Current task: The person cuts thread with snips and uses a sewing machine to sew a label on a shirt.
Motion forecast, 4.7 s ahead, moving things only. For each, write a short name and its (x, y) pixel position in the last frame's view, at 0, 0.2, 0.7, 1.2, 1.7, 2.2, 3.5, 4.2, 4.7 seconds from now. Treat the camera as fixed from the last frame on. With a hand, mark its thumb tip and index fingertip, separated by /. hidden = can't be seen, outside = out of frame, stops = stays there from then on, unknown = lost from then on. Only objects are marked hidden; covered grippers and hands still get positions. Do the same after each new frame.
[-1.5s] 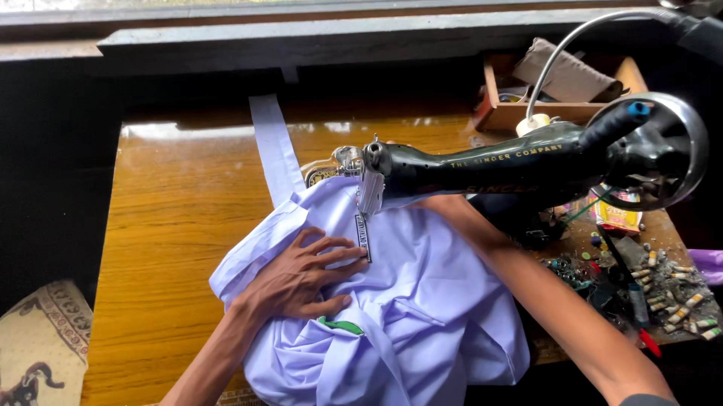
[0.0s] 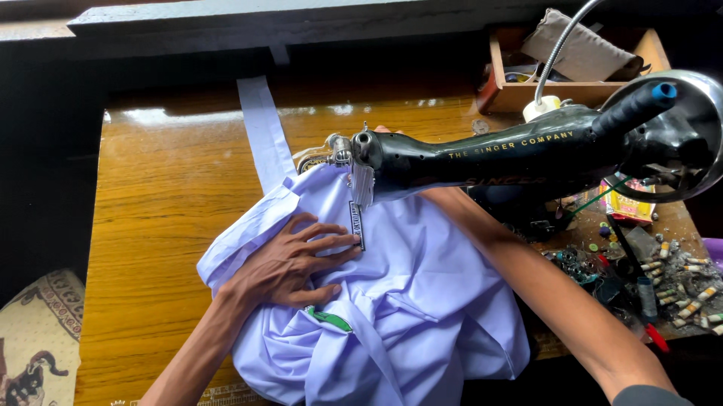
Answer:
lavender shirt: (364, 293) (364, 292) (364, 291) (363, 287) (364, 285) (364, 281) (361, 279) stops
black and white name label: (357, 226) (356, 226) (354, 223) (353, 221) (353, 217) (352, 214) (351, 211) stops
left hand: (339, 290)/(359, 256) (338, 290)/(358, 256) (337, 289)/(357, 255) (335, 285)/(356, 251) (334, 282)/(353, 249) (334, 279)/(352, 248) (332, 273)/(353, 242) stops
right hand: (358, 152)/(374, 146) (355, 151)/(370, 144) (349, 155)/(359, 149) (354, 159)/(360, 149) (354, 158)/(356, 147) (353, 173)/(352, 158) (399, 234)/(387, 230) (440, 210)/(421, 204) (423, 194)/(427, 190)

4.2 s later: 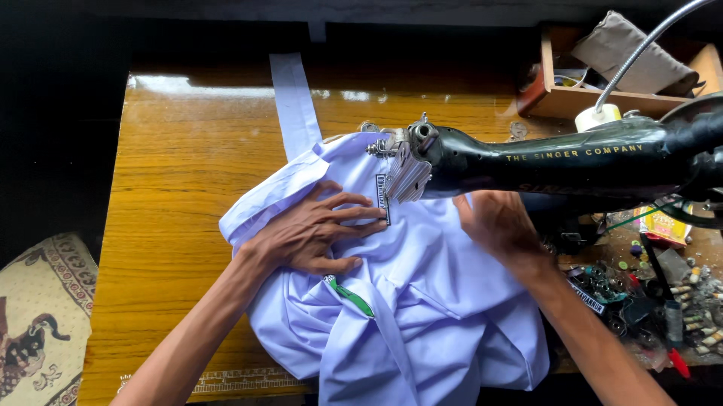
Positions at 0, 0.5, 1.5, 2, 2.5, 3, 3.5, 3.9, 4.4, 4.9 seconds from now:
right hand: (469, 210)/(450, 201) (455, 191)/(459, 188) (420, 246)/(419, 246) (419, 250)/(427, 253) (416, 251)/(424, 252) (416, 252)/(424, 253) (416, 259)/(414, 252) (427, 258)/(422, 253) (435, 257)/(432, 252) (417, 250)/(415, 244)

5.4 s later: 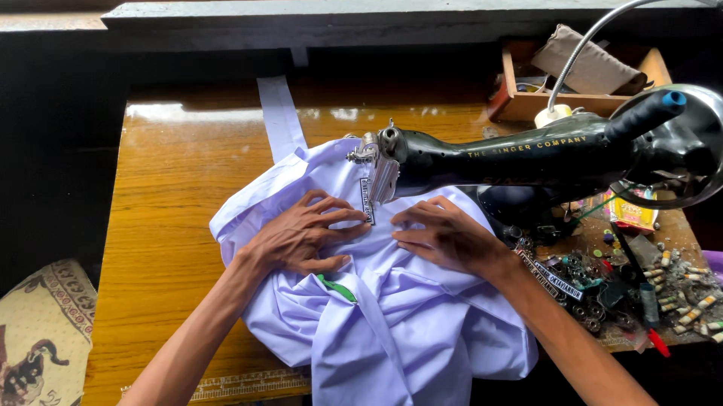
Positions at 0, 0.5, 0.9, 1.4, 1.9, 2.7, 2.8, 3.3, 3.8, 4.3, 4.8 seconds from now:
lavender shirt: (375, 275) (375, 270) (374, 269) (375, 268) (373, 266) stops
black and white name label: (367, 202) (368, 197) (367, 194) (367, 191) (365, 189) (364, 185) stops
left hand: (350, 259)/(367, 233) (349, 255)/(365, 230) (350, 254)/(365, 227) (349, 252)/(366, 224) (347, 249)/(364, 223) (347, 243)/(363, 217) (347, 242)/(363, 216) (348, 239)/(363, 215) (348, 238)/(363, 215) (349, 237)/(364, 213) (349, 240)/(368, 212)
right hand: (401, 244)/(400, 242) (401, 240)/(399, 237) (401, 238)/(398, 234) (401, 215)/(421, 214) (412, 213)/(436, 215) (408, 209)/(420, 216) (411, 208)/(422, 213) (414, 213)/(423, 216) (418, 215)/(425, 217) (417, 213)/(423, 213) (422, 217)/(431, 211)

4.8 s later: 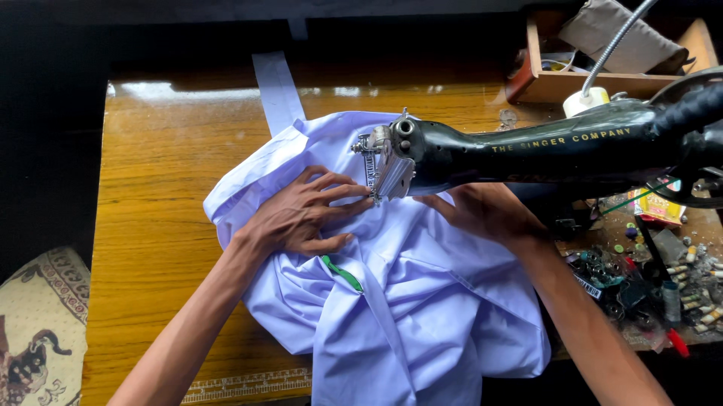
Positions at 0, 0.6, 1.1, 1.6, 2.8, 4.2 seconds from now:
sewing machine handwheel: (697, 140) outside outside outside outside (709, 137)
right hand: (429, 210)/(439, 203) outside outside/(695, 58) outside outside (439, 172)/(440, 174)

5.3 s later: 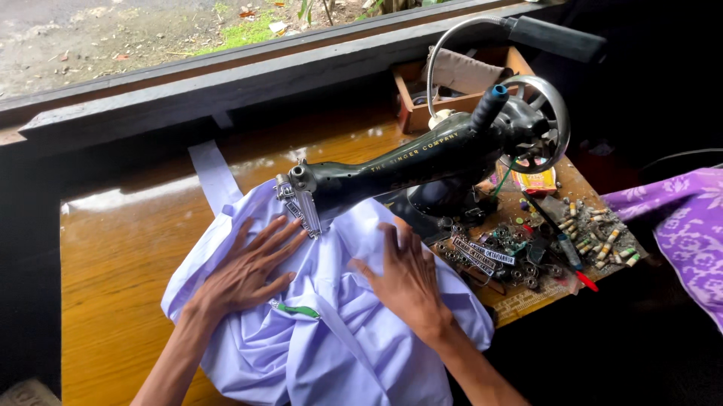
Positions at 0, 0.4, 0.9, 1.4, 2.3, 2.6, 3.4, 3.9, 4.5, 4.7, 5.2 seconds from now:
lavender shirt: (330, 300) (324, 299) (341, 290) (339, 291) (347, 286) (352, 286) (349, 287) (355, 287) (362, 290) stops
black and white name label: (297, 213) (298, 220) (296, 232) (297, 234) (292, 238) (296, 241) (290, 242) stops
lavender fabric strip: (215, 177) (215, 177) (215, 177) (215, 177) (215, 177) (215, 177) (215, 177) (215, 177) (215, 177) (215, 182) (172, 225)
left hand: (295, 277)/(310, 237) (300, 285)/(310, 238) (313, 289)/(303, 245) (314, 275)/(304, 231) (307, 269)/(307, 233) (304, 261)/(298, 230) (236, 241)/(222, 221) (329, 285)/(305, 241) (268, 260)/(269, 239) (242, 238)/(257, 211) (190, 273)/(180, 275)
right hand: (363, 256)/(371, 245) (354, 231)/(363, 225) (353, 210)/(367, 209) (361, 222)/(375, 203) (341, 245)/(353, 243) (354, 234)/(364, 222) (347, 223)/(360, 214) (347, 276)/(348, 254) (359, 262)/(343, 255) (358, 257)/(346, 262) (363, 261)/(381, 268)

